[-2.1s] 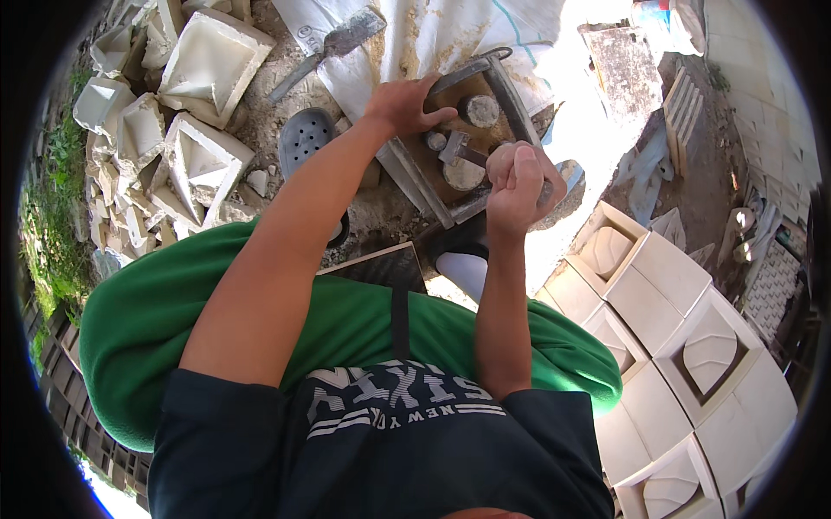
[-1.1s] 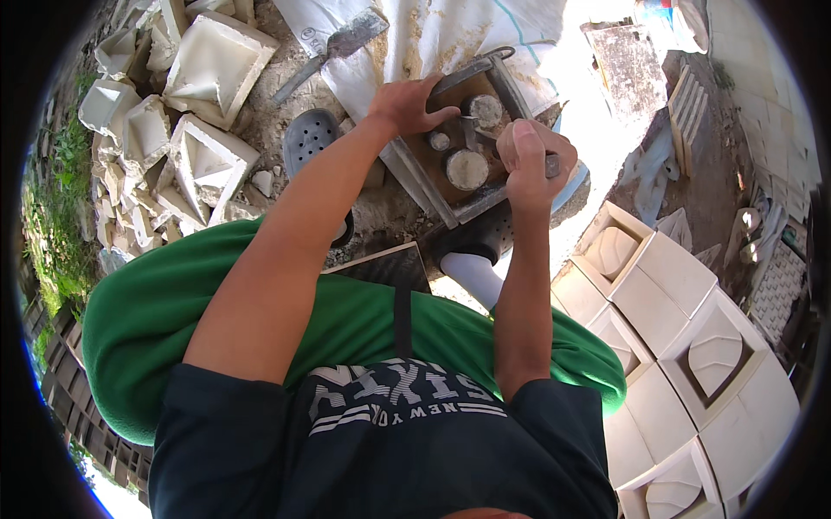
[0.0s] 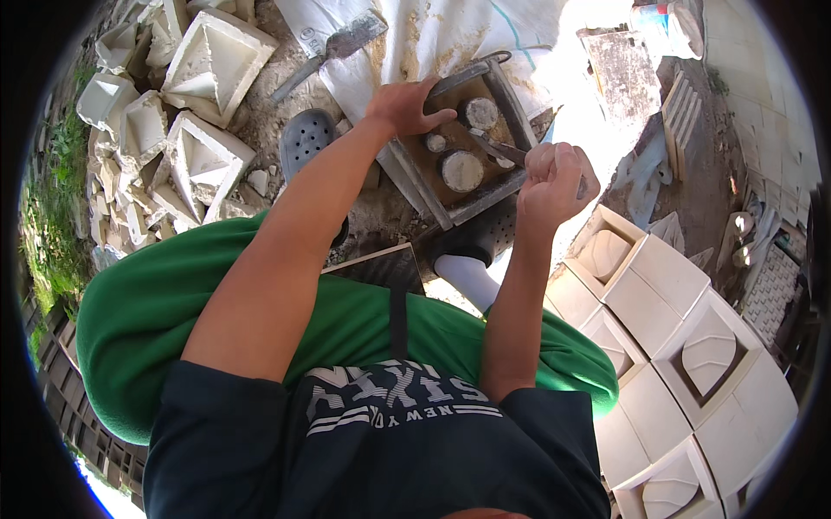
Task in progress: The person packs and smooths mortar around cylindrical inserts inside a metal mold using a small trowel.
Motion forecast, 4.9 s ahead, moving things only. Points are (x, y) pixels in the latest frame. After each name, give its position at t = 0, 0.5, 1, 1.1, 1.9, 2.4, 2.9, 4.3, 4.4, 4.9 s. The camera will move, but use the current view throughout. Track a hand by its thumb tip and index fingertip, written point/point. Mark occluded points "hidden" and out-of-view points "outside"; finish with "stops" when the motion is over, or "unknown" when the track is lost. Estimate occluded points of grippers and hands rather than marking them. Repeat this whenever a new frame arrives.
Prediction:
small metal hammer-like tamping trowel: (512, 153) (506, 149) (508, 151) (511, 157) (514, 159) (517, 159) (517, 158) (537, 143) (545, 147) (534, 134)
left hand: (453, 115)/(435, 78) (451, 115)/(434, 77) (453, 114)/(434, 77) (455, 114)/(436, 77) (455, 114)/(435, 77) (455, 115)/(434, 77) (454, 114)/(439, 77) (453, 153)/(484, 114) stops
right hand: (556, 141)/(549, 177) (545, 131)/(543, 166) (550, 140)/(543, 171) (552, 146)/(543, 176) (559, 149)/(555, 180) (546, 139)/(542, 171) (577, 153)/(565, 183) (578, 119)/(569, 150) (584, 122)/(574, 155) (572, 110)/(565, 139)

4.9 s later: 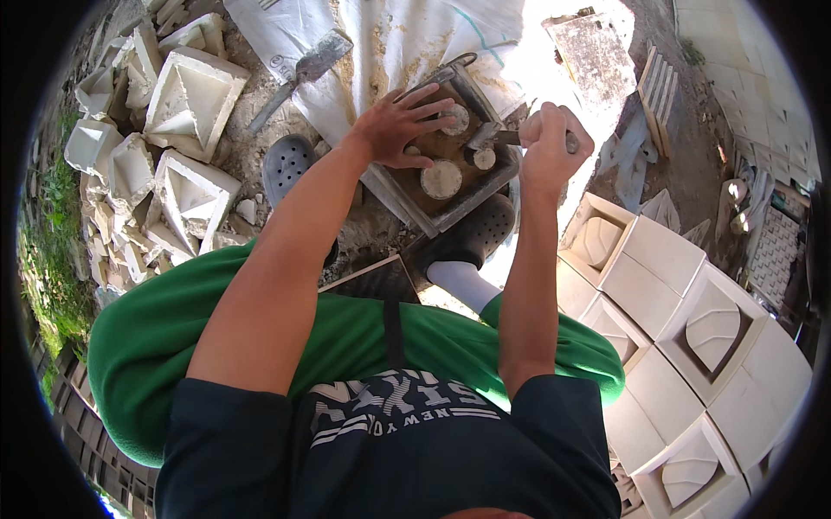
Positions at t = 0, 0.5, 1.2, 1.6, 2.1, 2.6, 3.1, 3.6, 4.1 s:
small metal hammer-like tamping trowel: (508, 138) (502, 137) (521, 146) (513, 137) (514, 135) (492, 147) stops
right hand: (543, 109)/(538, 139) (535, 109)/(530, 137) (564, 127)/(553, 154) (540, 117)/(539, 146) (555, 120)/(549, 147) (523, 129)/(518, 158) (538, 131)/(536, 163) (515, 132)/(514, 160) (530, 131)/(532, 163)

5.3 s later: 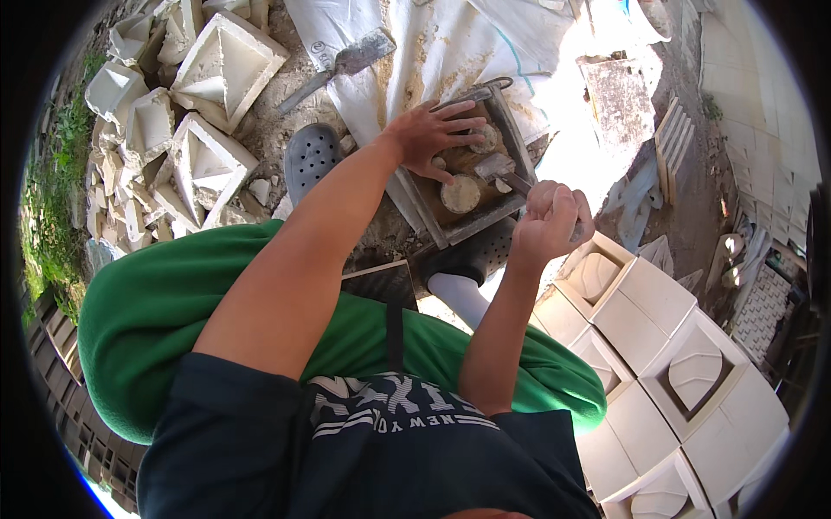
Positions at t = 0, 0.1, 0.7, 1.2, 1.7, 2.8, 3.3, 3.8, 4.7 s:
small metal hammer-like tamping trowel: (518, 183) (499, 170) (497, 175) (503, 175) (518, 176) (540, 166) (544, 148) (540, 133) (514, 110)
right hand: (551, 177)/(541, 205) (539, 167)/(533, 197) (540, 173)/(538, 205) (552, 165)/(547, 190) (561, 162)/(560, 192) (590, 150)/(571, 173) (573, 123)/(561, 153) (567, 126)/(559, 156) (544, 84)/(540, 112)

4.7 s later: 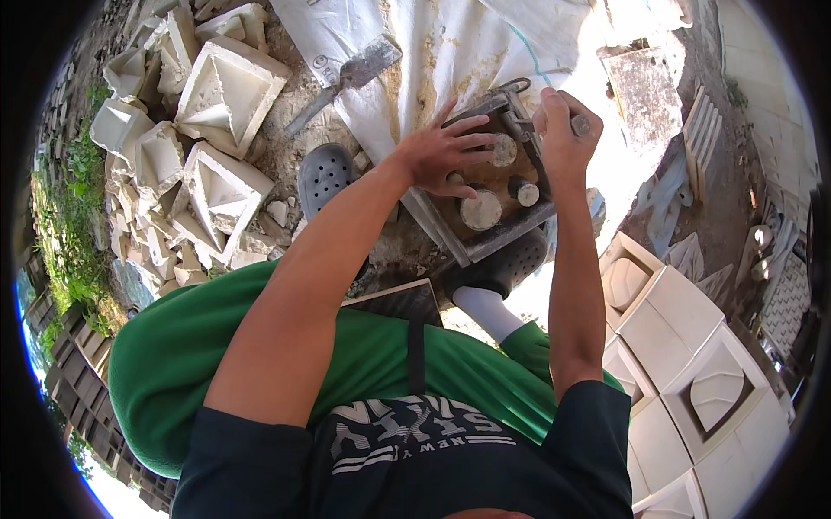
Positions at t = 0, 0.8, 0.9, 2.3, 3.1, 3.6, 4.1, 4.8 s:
small metal hammer-like tamping trowel: (528, 126) (535, 125) (540, 131) (564, 194) (573, 203) (585, 198) (581, 197) (567, 186)
left hand: (474, 197)/(493, 156) (468, 189)/(486, 154) (470, 190)/(488, 154) (468, 185)/(492, 150) (465, 186)/(491, 152) (464, 186)/(491, 152) (461, 182)/(491, 149) (466, 187)/(490, 153)
right hand: (560, 94)/(558, 127) (564, 96)/(570, 135) (563, 101)/(567, 139) (586, 184)/(578, 207) (586, 191)/(579, 213) (585, 189)/(578, 210) (589, 186)/(580, 207) (570, 174)/(559, 187)

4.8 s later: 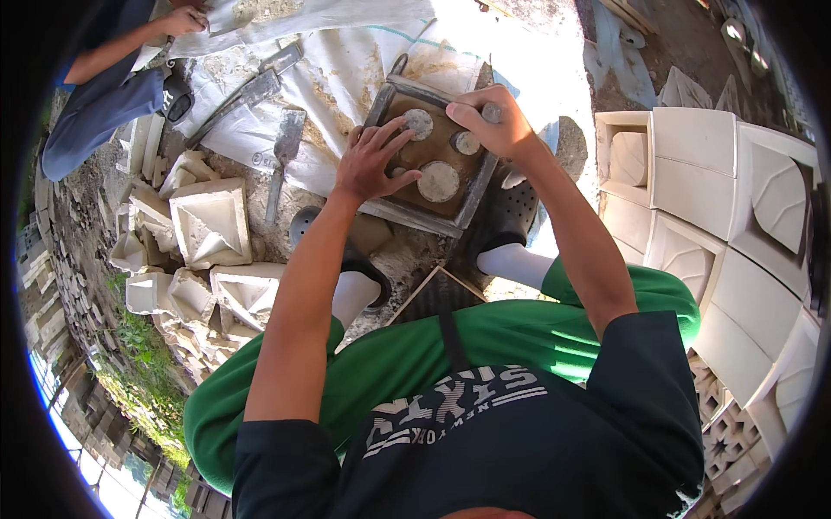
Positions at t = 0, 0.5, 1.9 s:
right hand: (457, 103)/(465, 120) (452, 81)/(458, 106) (459, 70)/(462, 102)

